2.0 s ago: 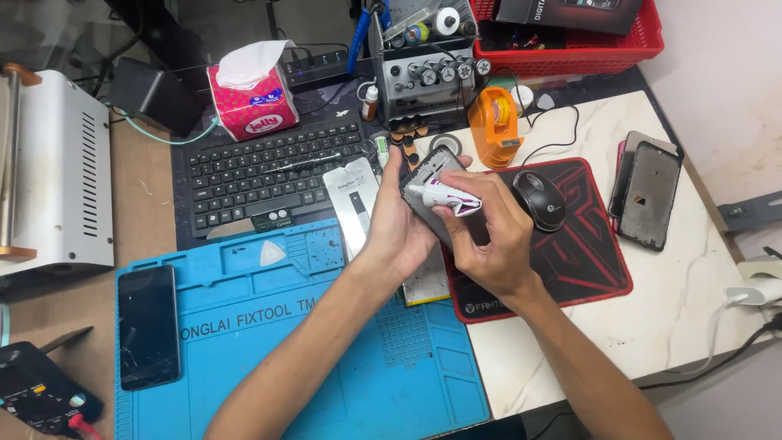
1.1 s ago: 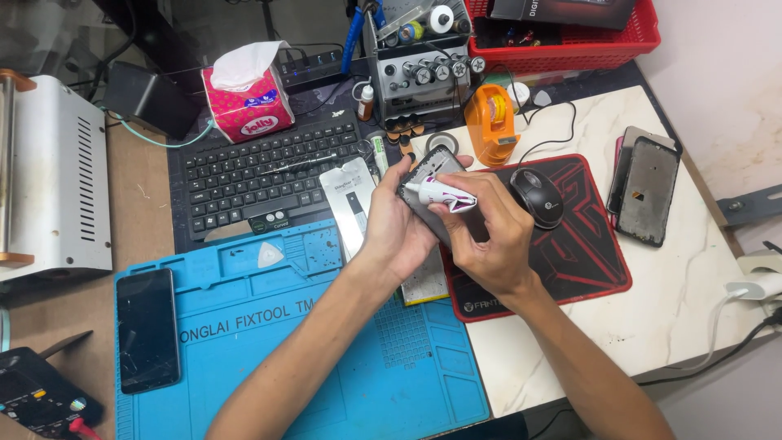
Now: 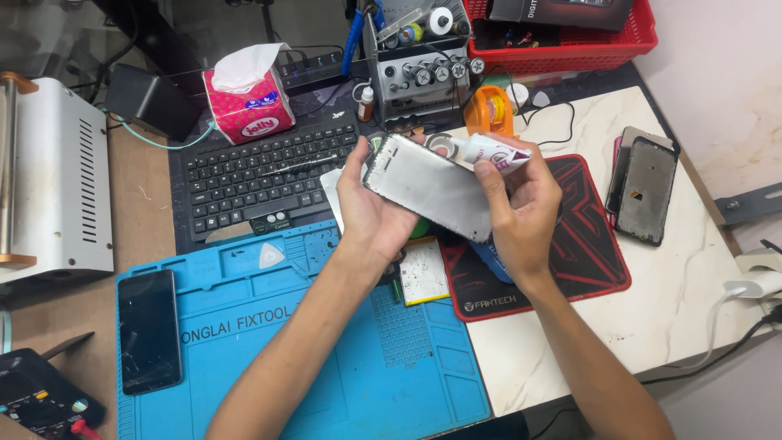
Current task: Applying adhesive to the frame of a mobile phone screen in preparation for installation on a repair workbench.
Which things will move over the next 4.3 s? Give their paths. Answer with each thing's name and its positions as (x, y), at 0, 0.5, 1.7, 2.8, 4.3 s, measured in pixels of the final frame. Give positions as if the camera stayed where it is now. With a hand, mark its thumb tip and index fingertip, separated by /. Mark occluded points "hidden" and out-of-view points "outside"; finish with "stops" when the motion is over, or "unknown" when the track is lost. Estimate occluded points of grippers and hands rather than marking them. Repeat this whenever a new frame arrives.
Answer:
gray phone frame with black rim: (429, 188) (460, 184) (460, 207) (458, 208) (455, 214)
white and purple glue tube: (491, 153) (536, 129) (465, 181) (462, 184) (469, 181)
left hand: (364, 138)/(415, 132) (394, 142)/(462, 132) (417, 144)/(474, 175) (417, 146)/(473, 178) (419, 139)/(483, 180)
right hand: (482, 160)/(488, 138) (526, 137)/(528, 124) (453, 184)/(462, 163) (451, 186)/(458, 168) (459, 182)/(467, 160)

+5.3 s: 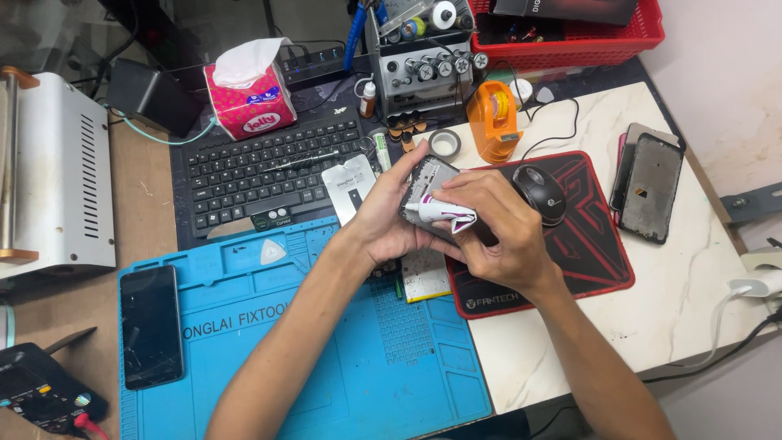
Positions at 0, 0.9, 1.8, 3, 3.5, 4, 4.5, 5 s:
white and purple glue tube: (444, 213) (445, 212) (445, 211) (449, 205) (467, 182) stops
left hand: (418, 149)/(470, 184) (421, 149)/(472, 183) (420, 148)/(472, 182) (420, 145)/(471, 183) (424, 137)/(485, 182) stops
right hand: (435, 213)/(437, 196) (437, 211)/(440, 196) (440, 212)/(440, 197) (440, 209)/(445, 192) (459, 185)/(467, 164) (458, 187)/(466, 166) stops

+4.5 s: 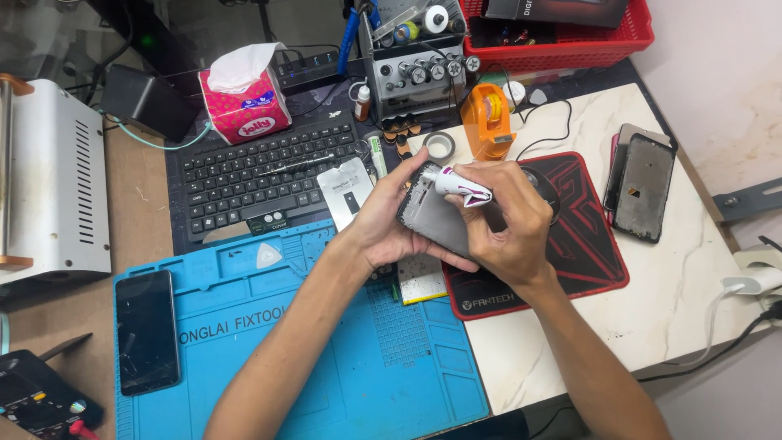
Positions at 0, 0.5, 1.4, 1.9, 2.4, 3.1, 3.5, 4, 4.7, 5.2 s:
white and purple glue tube: (461, 186) (461, 186) (465, 184) (461, 186) (460, 188) (465, 185) (443, 199) (437, 209) (438, 207) (447, 197)
left hand: (419, 140)/(480, 185) (421, 142)/(482, 186) (421, 143)/(479, 185) (420, 141)/(480, 185) (415, 143)/(472, 184) (412, 135)/(471, 177) (404, 139)/(459, 176) (410, 148)/(458, 184) (411, 147)/(461, 186) (412, 143)/(466, 187)
right hand: (450, 191)/(457, 171) (453, 190)/(458, 173) (454, 186)/(461, 166) (451, 190)/(458, 169) (450, 194)/(456, 172) (458, 193)/(456, 170) (436, 202)/(437, 182) (429, 212)/(431, 196) (430, 211)/(434, 194) (435, 204)/(440, 183)

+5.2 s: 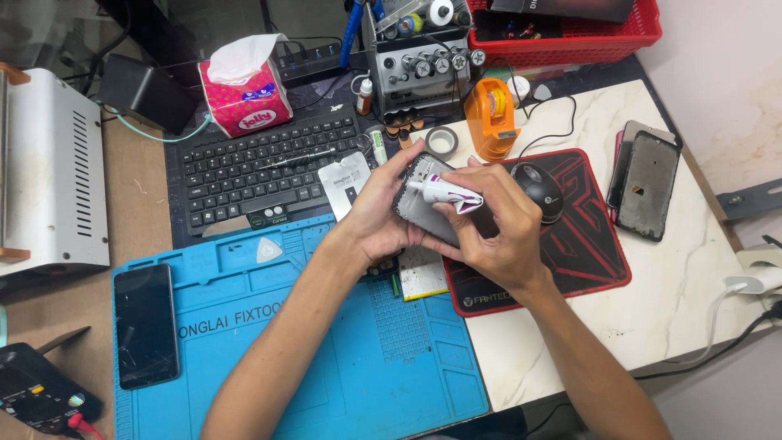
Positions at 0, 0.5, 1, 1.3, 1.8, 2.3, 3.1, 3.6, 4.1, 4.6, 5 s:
gray phone frame with black rim: (444, 205) (446, 207) (449, 208) (449, 209) (449, 210) (449, 210) (449, 210) (438, 207) (440, 253) (443, 271) (443, 271)
white and purple glue tube: (448, 192) (459, 182) (460, 184) (460, 184) (457, 187) (457, 189) (459, 187) (516, 130) (504, 132) (469, 153) (456, 167)
left hand: (414, 137)/(467, 182) (416, 135)/(470, 180) (419, 134)/(474, 181) (420, 134)/(474, 181) (421, 135)/(476, 182) (421, 136)/(476, 183) (420, 137)/(475, 182) (404, 124)/(458, 171) (438, 160)/(444, 187) (434, 180)/(435, 182) (462, 205)/(452, 129)
right hand: (437, 199)/(442, 178) (448, 187)/(456, 165) (447, 188)/(456, 169) (449, 188)/(456, 169) (447, 192)/(455, 173) (446, 194)/(454, 175) (444, 191)/(456, 171) (508, 140)/(533, 113) (490, 144)/(510, 115) (453, 165)/(468, 134) (450, 173)/(457, 146)

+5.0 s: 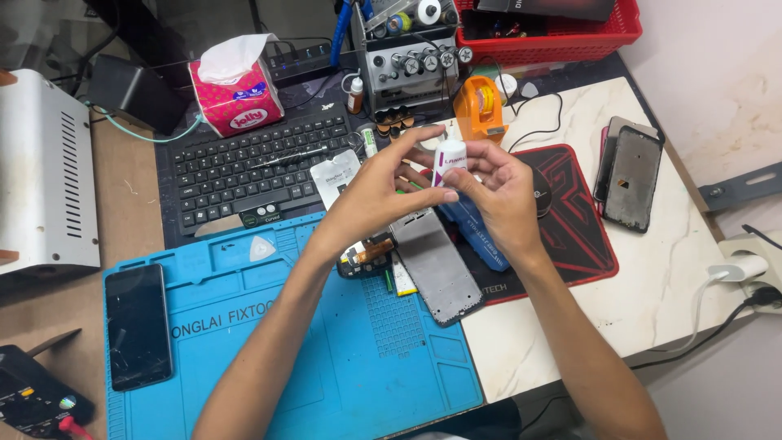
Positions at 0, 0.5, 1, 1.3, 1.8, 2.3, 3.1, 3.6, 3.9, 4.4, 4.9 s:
gray phone frame with black rim: (436, 265) (436, 265) (436, 265) (436, 265) (450, 271) (430, 154) (434, 172) (410, 159) (407, 153) (414, 163) (421, 168)
white and purple glue tube: (448, 164) (440, 148) (472, 134) (483, 128) (513, 123) (517, 68) (450, 168) (394, 138) (393, 141) (398, 159) (403, 166)
left hand: (455, 200)/(444, 127) (441, 170)/(433, 121) (436, 221)/(416, 148) (429, 253)/(427, 177) (445, 248)/(443, 221) (382, 146)/(413, 120) (381, 122)/(430, 131) (360, 125)/(397, 122) (366, 116)/(416, 108) (375, 131)/(400, 139) (386, 135)/(411, 138)
right hand: (443, 170)/(450, 143) (439, 178)/(445, 140) (476, 148)/(461, 132) (489, 140)/(477, 127) (512, 137)/(510, 110) (510, 83)/(507, 60) (439, 180)/(441, 142) (388, 148)/(377, 116) (386, 158)/(379, 122) (393, 166)/(386, 142) (424, 168)/(390, 148)

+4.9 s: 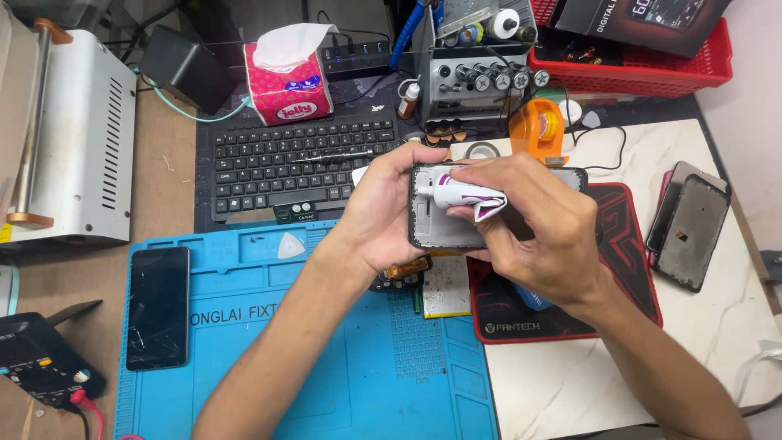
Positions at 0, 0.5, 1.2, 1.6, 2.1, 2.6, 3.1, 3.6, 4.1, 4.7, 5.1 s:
white and purple glue tube: (466, 194) (460, 196) (456, 200) (455, 200) (458, 201) (455, 203) (453, 210) (449, 219) (450, 215) stops
right hand: (487, 199)/(457, 175) (496, 204)/(453, 178) (496, 209)/(450, 184) (495, 208)/(449, 185) (497, 209)/(452, 187) (497, 211)/(447, 188) (495, 209)/(445, 193) (485, 215)/(439, 205) (497, 215)/(442, 199) stops

